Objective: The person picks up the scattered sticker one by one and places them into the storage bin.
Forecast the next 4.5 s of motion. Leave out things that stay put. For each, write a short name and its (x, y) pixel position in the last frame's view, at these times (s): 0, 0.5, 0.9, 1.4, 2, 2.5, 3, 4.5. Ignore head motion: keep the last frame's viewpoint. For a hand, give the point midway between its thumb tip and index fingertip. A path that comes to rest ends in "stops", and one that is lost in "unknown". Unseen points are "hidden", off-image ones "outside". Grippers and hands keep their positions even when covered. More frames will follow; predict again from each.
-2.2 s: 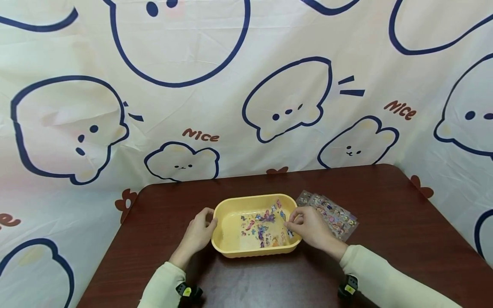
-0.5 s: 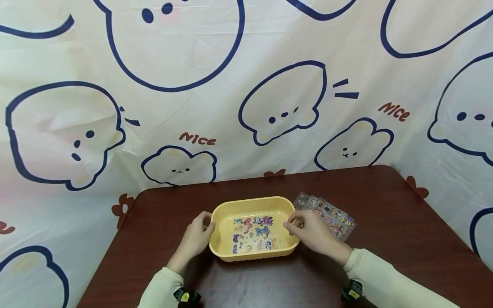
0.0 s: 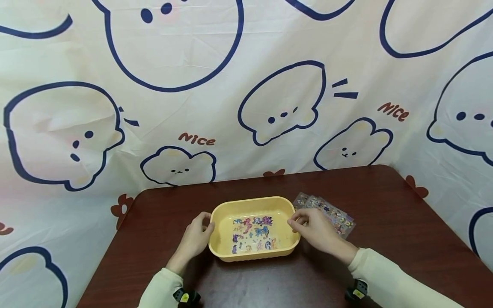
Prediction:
clear sticker sheet with cartoon girl: (333, 217) (333, 217) (333, 217) (333, 217) (333, 217) (333, 217) (333, 217) (322, 222)
right hand: (284, 222) (290, 219) (295, 216) (300, 215) (307, 213) (312, 213) (317, 213) (330, 216)

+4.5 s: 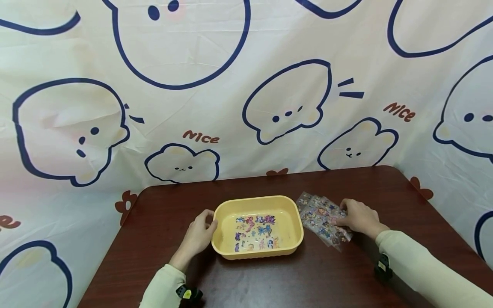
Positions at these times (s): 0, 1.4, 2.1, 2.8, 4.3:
clear sticker sheet with cartoon girl: (327, 221) (327, 221) (334, 221) (340, 218) (338, 211)
right hand: (333, 216) (338, 212) (342, 215) (346, 217) (349, 210)

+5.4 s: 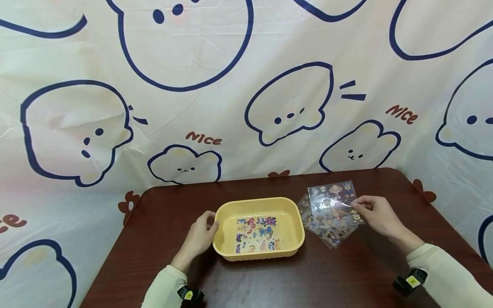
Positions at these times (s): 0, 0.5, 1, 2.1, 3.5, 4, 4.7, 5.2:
clear sticker sheet with cartoon girl: (334, 204) (329, 204) (322, 208) (305, 213) (289, 220) (282, 220) (274, 227) (272, 230)
right hand: (347, 204) (342, 204) (334, 208) (317, 213) (297, 220) (291, 220) (284, 223) (281, 225)

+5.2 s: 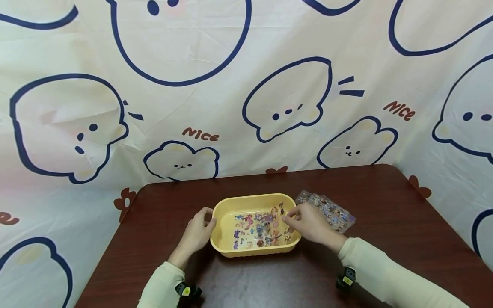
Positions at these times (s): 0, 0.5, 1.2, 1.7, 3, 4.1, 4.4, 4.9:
clear sticker sheet with cartoon girl: (270, 226) (265, 229) (258, 229) stops
right hand: (279, 221) (280, 220) (282, 216) (285, 212) (299, 207) (311, 205) (313, 206) (319, 207)

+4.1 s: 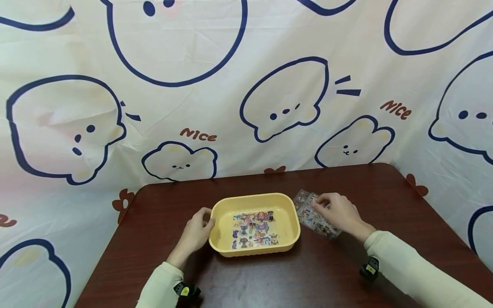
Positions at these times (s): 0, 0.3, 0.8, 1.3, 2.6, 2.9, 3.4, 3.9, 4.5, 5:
right hand: (309, 204) (311, 205) (317, 206) (322, 209) (329, 210) (329, 210) (330, 211) (335, 210) stops

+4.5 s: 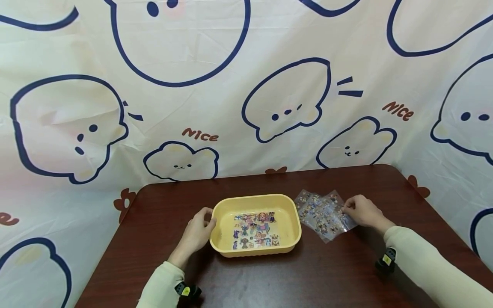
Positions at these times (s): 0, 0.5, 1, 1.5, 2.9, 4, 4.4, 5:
clear sticker sheet with small pastel figures: (330, 216) (332, 213) (333, 210) (332, 209) (327, 202) (319, 200) (313, 202) (304, 207)
right hand: (339, 211) (339, 211) (340, 209) (340, 208) (338, 201) (331, 199) (324, 203) (316, 207)

